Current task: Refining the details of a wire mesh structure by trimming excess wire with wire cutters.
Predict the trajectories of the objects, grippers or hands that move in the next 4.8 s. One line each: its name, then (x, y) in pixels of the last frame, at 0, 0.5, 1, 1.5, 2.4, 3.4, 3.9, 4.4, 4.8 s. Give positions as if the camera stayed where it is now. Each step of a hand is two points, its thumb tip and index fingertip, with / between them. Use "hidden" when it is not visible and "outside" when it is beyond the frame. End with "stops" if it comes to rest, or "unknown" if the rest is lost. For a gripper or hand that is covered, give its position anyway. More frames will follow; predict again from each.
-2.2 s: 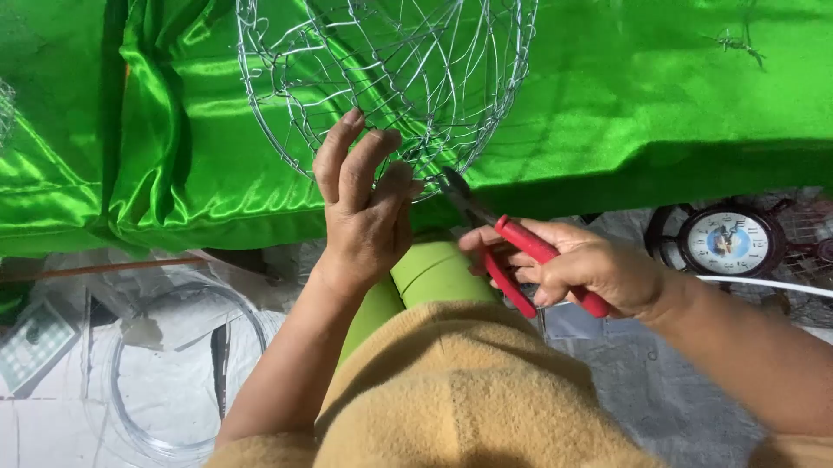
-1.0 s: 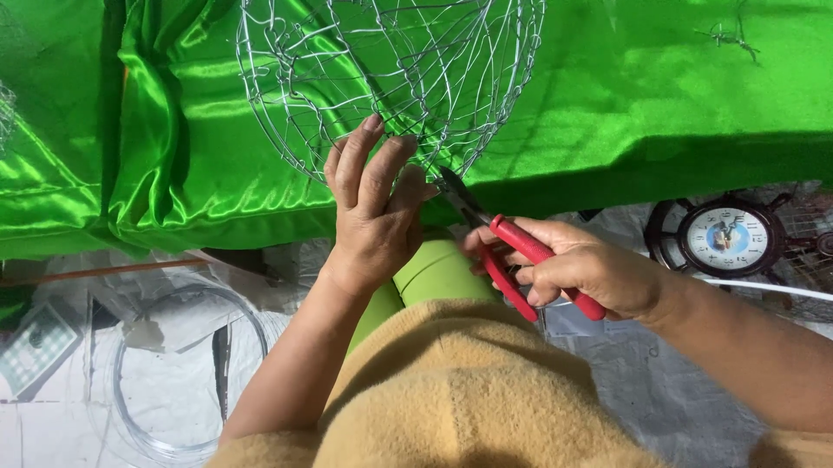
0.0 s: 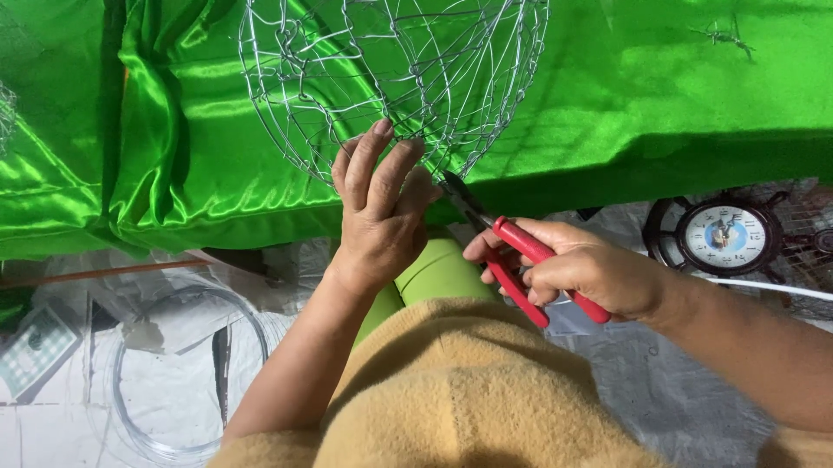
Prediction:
red-handled wire cutters: (498, 238) (499, 238) (500, 238) (499, 239) (492, 228) (515, 177) (548, 90) (536, 95) (541, 93)
round wire mesh basket: (394, 65) (395, 66) (396, 66) (394, 66) (364, 59) (337, 52) (344, 52) (353, 51) (355, 39)
left hand: (419, 170)/(433, 161) (421, 172)/(430, 171) (427, 175)/(427, 177) (427, 176)/(425, 177) (391, 155)/(386, 161) (349, 149)/(289, 91) (363, 183)/(261, 118) (367, 198)/(277, 145) (335, 190)/(276, 136)
right hand: (540, 289)/(476, 253) (543, 291)/(486, 268) (542, 292)/(499, 273) (534, 287)/(501, 273) (547, 293)/(460, 236) (519, 243)/(491, 161) (534, 129)/(544, 111) (521, 128)/(539, 103) (524, 118)/(541, 114)

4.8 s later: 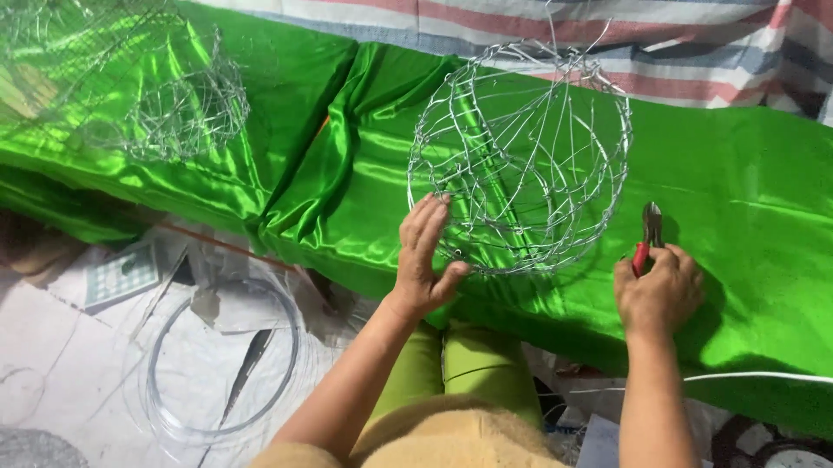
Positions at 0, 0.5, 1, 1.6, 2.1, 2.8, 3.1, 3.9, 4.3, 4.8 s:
red-handled wire cutters: (647, 247) (634, 251) (630, 240) (629, 239) (632, 238) (629, 247) (650, 246) (630, 242) stops
round wire mesh basket: (519, 157) (511, 162) (511, 162) (507, 159) (513, 158) (566, 182) (592, 179) (563, 157) (606, 145) (594, 154)
left hand: (470, 262)/(447, 208) (366, 179)/(365, 164) (405, 179)/(405, 148) (421, 191)/(412, 160) (426, 192)/(417, 153) (460, 204)/(466, 154) (437, 185)/(437, 161) (449, 227)/(446, 198) (430, 220)/(427, 195) (365, 175)/(357, 147)
right hand: (624, 261)/(641, 264) (619, 264)/(639, 254) (613, 256)/(633, 247) (613, 253)/(631, 246) (614, 254)/(635, 247) (613, 259)/(632, 251) (634, 260)/(660, 252) (596, 225)/(627, 218) (643, 218)/(667, 218) (646, 236)/(668, 233)

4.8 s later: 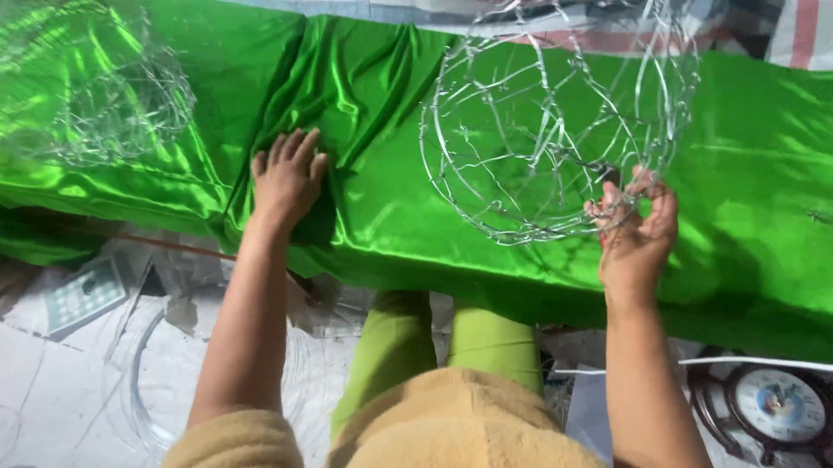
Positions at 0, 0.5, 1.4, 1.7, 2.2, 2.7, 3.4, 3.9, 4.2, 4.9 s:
red-handled wire cutters: (607, 208) (607, 208) (602, 210) (609, 203) (681, 208) (540, 297) (498, 284) (505, 284) (511, 282) (526, 287)
round wire mesh basket: (557, 117) (529, 130) (504, 145) (505, 143) (501, 137) stops
left hand: (323, 160)/(311, 132) (349, 152)/(344, 126) (407, 176)/(394, 127) (411, 177)/(395, 131) (405, 170)/(391, 126) stops
right hand: (613, 197)/(634, 192) (608, 192)/(628, 171) (593, 233)/(607, 231) (636, 217)/(635, 215) (673, 220)/(671, 192) (551, 349)/(537, 330) (523, 336)/(486, 300) (528, 332)/(494, 300) (532, 331)/(503, 308) (542, 316)/(529, 310)

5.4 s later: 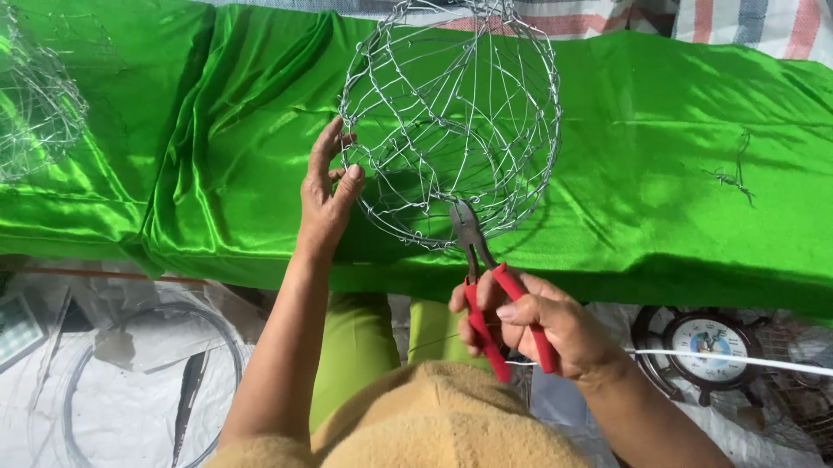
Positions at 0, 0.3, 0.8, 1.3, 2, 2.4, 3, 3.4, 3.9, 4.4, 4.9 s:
red-handled wire cutters: (485, 277) (483, 282) (485, 273) (505, 270) (505, 274) (503, 272) (497, 277) (485, 270) (489, 292) (461, 265) (472, 263)
round wire mesh basket: (450, 125) (449, 125) (449, 125) (449, 122) (453, 123) (461, 126) (468, 122) (461, 123) (430, 99) stops
left hand: (361, 168)/(339, 122) (360, 170)/(338, 122) (361, 170)/(338, 122) (362, 169)/(339, 119) (362, 165)/(328, 119) (450, 190)/(431, 176) (428, 183)/(416, 192) (433, 181)/(411, 208) (408, 166)/(395, 198) (407, 172)/(394, 202) (423, 193)/(396, 211)
right hand: (503, 312)/(481, 301) (514, 320)/(464, 299) (524, 302)/(471, 279) (538, 280)/(527, 282) (541, 270)/(534, 278) (540, 270)/(533, 280) (524, 295)/(514, 299) (481, 297)/(478, 288) (493, 321)/(478, 308) (479, 290)/(452, 273) (475, 275)/(467, 277)

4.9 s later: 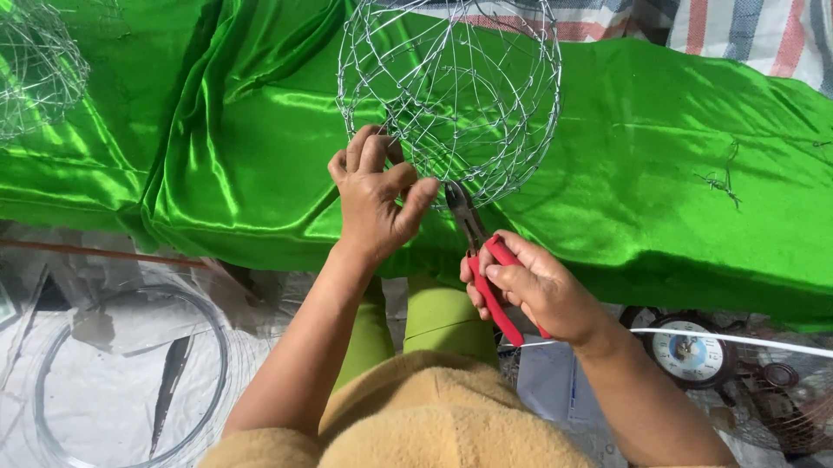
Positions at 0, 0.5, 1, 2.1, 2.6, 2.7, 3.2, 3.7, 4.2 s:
red-handled wire cutters: (484, 252) (476, 249) (482, 246) (497, 250) (509, 256) (508, 254) (493, 245) (471, 265) (464, 267)
left hand: (441, 180)/(409, 198) (443, 169)/(420, 176) (439, 166)/(431, 172) (439, 162)/(429, 187) (458, 166)/(434, 195) (459, 167)/(436, 196) (463, 165)/(439, 193) (455, 165)/(436, 196) (446, 161)/(438, 200)
right hand: (488, 265)/(478, 266) (485, 276)/(469, 263) (502, 270)/(480, 259) (516, 268)/(503, 265) (508, 278)/(501, 277) (503, 279)/(495, 278) (487, 269)/(487, 246) (472, 283)/(464, 279) (489, 274)/(476, 282)

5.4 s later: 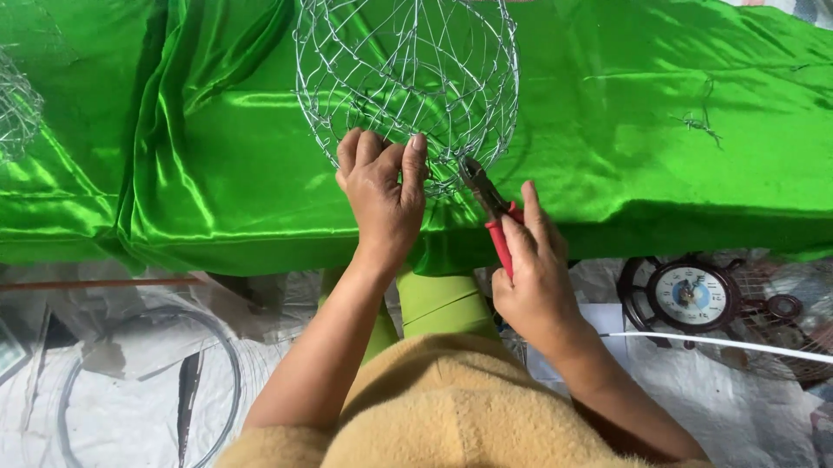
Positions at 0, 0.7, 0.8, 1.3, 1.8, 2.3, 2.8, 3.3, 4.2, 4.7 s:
red-handled wire cutters: (501, 217) (506, 215) (508, 214) (518, 217) (516, 215) (487, 225) (469, 243) (472, 245) (507, 237) (496, 231)
round wire mesh basket: (407, 73) (401, 72) (398, 73) (405, 76) (406, 80) (396, 76) (386, 80) (386, 78) (388, 80) (393, 81)
left hand: (423, 137)/(420, 179) (444, 153)/(428, 184) (450, 159)/(435, 180) (454, 159)/(436, 179) (455, 161)/(437, 182) (444, 163)/(425, 191) (429, 171)/(410, 205) (419, 172)/(407, 200) (425, 172)/(410, 189) (439, 181)/(421, 191)
right hand: (512, 264)/(500, 212) (513, 257)/(507, 213) (514, 257)/(510, 212) (522, 258)/(521, 215) (523, 250)/(522, 219) (488, 267)/(476, 237) (479, 299)/(471, 276) (493, 307)/(473, 273) (543, 305)/(492, 247) (528, 285)/(485, 251)

